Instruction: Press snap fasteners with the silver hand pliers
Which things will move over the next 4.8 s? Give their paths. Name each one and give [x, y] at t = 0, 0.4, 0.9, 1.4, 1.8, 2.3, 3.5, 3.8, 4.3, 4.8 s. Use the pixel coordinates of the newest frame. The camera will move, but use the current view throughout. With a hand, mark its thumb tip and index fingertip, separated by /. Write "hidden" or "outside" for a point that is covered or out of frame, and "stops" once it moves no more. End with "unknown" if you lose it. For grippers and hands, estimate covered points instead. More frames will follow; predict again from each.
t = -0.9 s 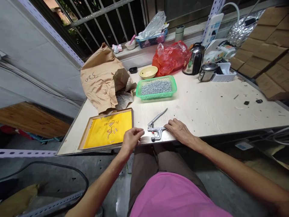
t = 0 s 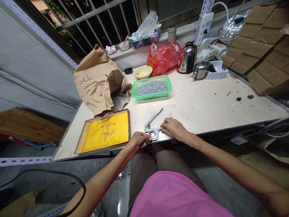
silver hand pliers: [155, 130] [155, 129] [157, 127] [162, 124] [163, 122] [149, 134] [124, 133] stops
left hand: [152, 136]/[148, 140] [153, 136]/[148, 140] [155, 132]/[152, 128] [162, 131]/[160, 119] [163, 128]/[160, 126] [171, 140]/[171, 134] [112, 135]/[113, 135] [112, 134]/[114, 133] [109, 134]/[108, 134] [112, 134]/[113, 132]
right hand: [163, 130]/[162, 126] [162, 132]/[155, 115] [162, 130]/[160, 121] [165, 130]/[163, 120] [165, 126]/[165, 127] [165, 120]/[165, 120] [138, 105]/[138, 102] [118, 130]/[118, 134] [106, 135]/[110, 137] [119, 130]/[121, 128]

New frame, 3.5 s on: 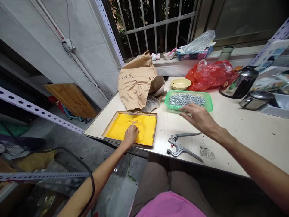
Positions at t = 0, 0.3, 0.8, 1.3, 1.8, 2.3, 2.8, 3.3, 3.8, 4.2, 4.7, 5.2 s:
silver hand pliers: [181, 148] [181, 148] [181, 148] [181, 148] [182, 145] [184, 143] [185, 145] [184, 144] [184, 144] [190, 143] [189, 140] [187, 136]
left hand: [138, 131]/[138, 131] [143, 130]/[142, 130] [140, 130]/[137, 129] [144, 131]/[143, 129] [176, 143]/[171, 145] [178, 144]/[168, 148] [181, 150]/[171, 150] [180, 151]/[171, 150] [175, 147]/[170, 150] [187, 148]/[189, 139] [189, 145]/[187, 138] [186, 141]/[184, 135]
right hand: [180, 113]/[179, 110] [149, 129]/[147, 133] [136, 129]/[139, 133] [151, 130]/[152, 128] [192, 152]/[192, 153] [193, 150]/[192, 151] [191, 152]/[190, 145] [187, 151]/[185, 132] [188, 148]/[186, 137] [187, 148]/[185, 131] [189, 145]/[190, 139] [186, 141]/[188, 136]

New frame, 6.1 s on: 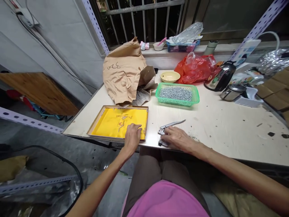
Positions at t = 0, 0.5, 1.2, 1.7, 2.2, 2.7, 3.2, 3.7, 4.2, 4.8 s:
silver hand pliers: [163, 130] [164, 139] [169, 135] [168, 135] [166, 135] [166, 136] [165, 136] [165, 135] [173, 135] [174, 131]
left hand: [142, 129]/[144, 128] [141, 130]/[140, 131] [159, 132]/[159, 132] [163, 138]/[161, 139] [165, 140]/[163, 139] [166, 140]/[162, 141] [164, 140]/[161, 141] [163, 140]/[160, 141] [175, 138]/[180, 127] [176, 131]/[175, 129]
right hand: [167, 140]/[165, 140] [159, 126]/[158, 126] [181, 138]/[179, 137] [183, 139]/[180, 139] [183, 139]/[180, 140] [183, 139]/[179, 140] [177, 141]/[174, 122] [178, 139]/[177, 128] [180, 142]/[179, 128] [179, 131]/[180, 131]

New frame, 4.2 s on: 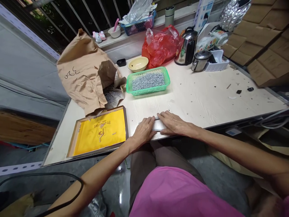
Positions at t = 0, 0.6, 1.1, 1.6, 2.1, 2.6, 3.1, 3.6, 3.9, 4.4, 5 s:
silver hand pliers: [157, 126] [157, 121] [149, 127] [146, 132] [147, 135] [148, 130] [149, 129] [151, 126] stops
left hand: [156, 131]/[157, 118] [155, 123]/[154, 121] [164, 134]/[164, 126] [166, 143]/[166, 137] [120, 135]/[121, 134] [120, 132]/[123, 133] [139, 134]/[139, 135] [146, 132]/[144, 134] [147, 133]/[145, 135] [148, 135]/[146, 137] [149, 136]/[146, 138]
right hand: [161, 132]/[158, 119] [158, 122]/[160, 121] [158, 117]/[157, 115] [142, 133]/[142, 133] [131, 128]/[131, 129] [133, 100]/[129, 95] [157, 129]/[159, 130] [161, 124]/[162, 126] [162, 124]/[162, 126] [160, 128]/[158, 121] [160, 130]/[154, 113]

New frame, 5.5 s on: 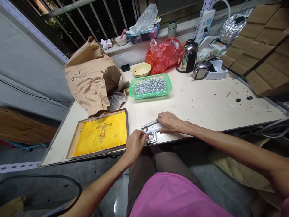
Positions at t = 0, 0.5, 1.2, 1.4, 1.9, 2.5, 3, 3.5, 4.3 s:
silver hand pliers: [153, 130] [159, 126] [157, 124] [151, 132] [149, 129] [147, 134] [151, 136] [152, 135] [155, 131]
left hand: [149, 135]/[147, 137] [159, 132]/[158, 121] [158, 132]/[159, 125] [165, 138]/[167, 133] [152, 147]/[153, 145] [124, 130]/[126, 128] [119, 134]/[120, 135] [116, 137]/[117, 138] [152, 136]/[149, 140]
right hand: [161, 132]/[161, 124] [163, 132]/[160, 122] [162, 130]/[161, 123] [162, 119]/[162, 119] [146, 140]/[147, 139] [140, 137]/[140, 138] [144, 100]/[141, 94] [159, 137]/[158, 136] [165, 131]/[164, 132]

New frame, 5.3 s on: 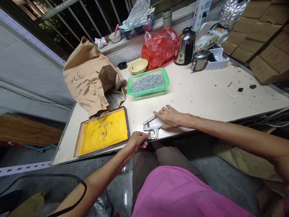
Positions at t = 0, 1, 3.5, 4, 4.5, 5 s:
silver hand pliers: [154, 127] [159, 124] hidden hidden [151, 149] [152, 129]
left hand: [152, 134]/[148, 138] [160, 127]/[159, 126] [107, 133]/[108, 134] [100, 137]/[102, 137] [122, 142]/[125, 138] [142, 130]/[143, 131]
right hand: [162, 127]/[155, 114] [162, 126]/[161, 125] unknown

